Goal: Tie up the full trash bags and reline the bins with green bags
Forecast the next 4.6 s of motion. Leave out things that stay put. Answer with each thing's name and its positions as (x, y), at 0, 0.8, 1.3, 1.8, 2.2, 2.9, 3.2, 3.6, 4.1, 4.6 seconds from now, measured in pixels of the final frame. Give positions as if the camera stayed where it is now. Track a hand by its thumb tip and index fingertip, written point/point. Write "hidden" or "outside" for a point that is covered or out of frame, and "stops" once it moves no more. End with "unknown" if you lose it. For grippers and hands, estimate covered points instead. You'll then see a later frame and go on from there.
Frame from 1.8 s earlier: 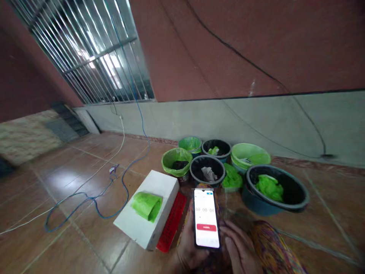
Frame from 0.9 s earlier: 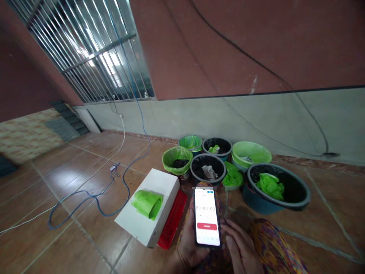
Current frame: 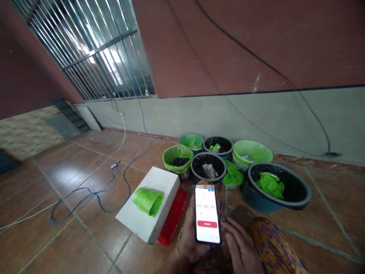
smartphone: (206, 214) (206, 213) (206, 214) (204, 215) (184, 196) (170, 187) (173, 186) (172, 187) (171, 185) (168, 184)
left hand: (192, 203)/(218, 206) (193, 203)/(219, 206) (193, 202)/(217, 203) (192, 205)/(215, 207) (176, 193)/(191, 189) (165, 188)/(173, 184) (168, 190)/(175, 185) (169, 191)/(177, 186) (168, 189)/(174, 182) (163, 191)/(171, 183)
right hand: (228, 237)/(221, 225) (228, 236)/(221, 224) (226, 236)/(220, 222) (224, 236)/(218, 222) (207, 217)/(205, 199) (185, 196)/(182, 187) (187, 196)/(182, 187) (188, 195)/(183, 188) (185, 190)/(181, 187) (181, 190)/(179, 188)

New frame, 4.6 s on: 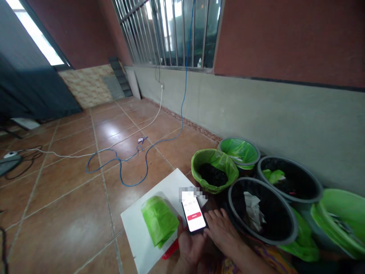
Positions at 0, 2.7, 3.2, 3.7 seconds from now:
smartphone: (193, 211) outside outside hidden

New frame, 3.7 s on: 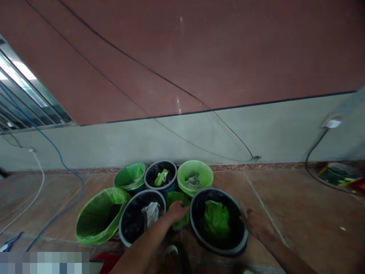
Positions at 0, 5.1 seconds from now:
large blue bin: (219, 227) (217, 235)
grey bin rim ring: (218, 221) (160, 188)
left hand: (188, 208)/(186, 210) (195, 198)/(196, 204)
right hand: (243, 217)/(246, 220) (228, 195)/(228, 204)

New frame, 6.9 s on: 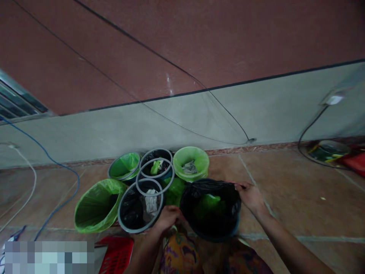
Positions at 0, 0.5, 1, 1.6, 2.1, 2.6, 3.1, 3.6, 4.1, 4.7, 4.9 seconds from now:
black trash bag with red drawstring: (210, 205) (211, 208) (216, 217) (217, 220) (220, 217) (220, 218) (218, 217) (214, 213) (216, 215) stops
left hand: (182, 216)/(182, 217) (180, 203)/(179, 201) (203, 192)/(201, 199) (214, 180)/(215, 184) (217, 196)/(222, 201) (218, 199)/(220, 202) (223, 201)/(225, 210) (214, 190)/(215, 201) (210, 197)/(216, 198) (210, 191)/(217, 194) (211, 191)/(216, 192)
right hand: (237, 184)/(234, 186) (239, 180)/(236, 184) (221, 179)/(219, 186) (205, 198)/(203, 189) (214, 176)/(214, 183) (211, 192)/(209, 194) (224, 166)/(222, 163) (224, 197)/(223, 204) (227, 203)/(219, 200) (214, 192)/(209, 192) (213, 194)/(210, 194)

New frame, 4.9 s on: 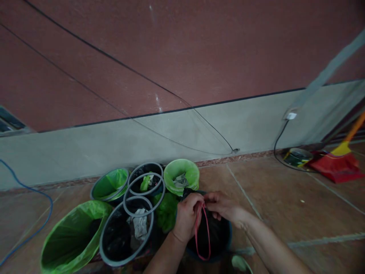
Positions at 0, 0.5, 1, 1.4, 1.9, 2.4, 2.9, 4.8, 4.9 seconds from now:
left hand: (200, 204)/(205, 205) (201, 203)/(203, 206) (199, 203)/(201, 207) (204, 211)/(206, 218) (202, 205)/(203, 216) (201, 213)/(204, 211) (197, 204)/(200, 199) unknown
right hand: (203, 208)/(200, 208) (210, 196)/(207, 200) (214, 199)/(211, 203) (206, 203)/(202, 207) (203, 208)/(200, 206) (209, 216)/(209, 221) (202, 202)/(199, 208) (205, 215)/(203, 210) (207, 214)/(204, 212)

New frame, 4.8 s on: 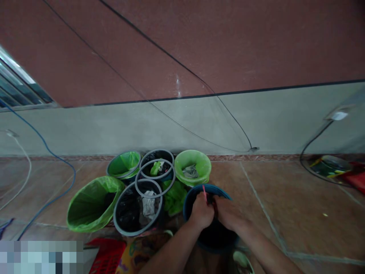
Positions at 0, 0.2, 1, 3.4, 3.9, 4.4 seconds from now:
black trash bag with red drawstring: (214, 225) (215, 227) (212, 225) (211, 214) stops
right hand: (216, 208)/(213, 203) (218, 208)/(215, 205) (214, 205)/(209, 198) (213, 212)/(207, 197) (214, 214)/(208, 198) (213, 206)/(209, 200)

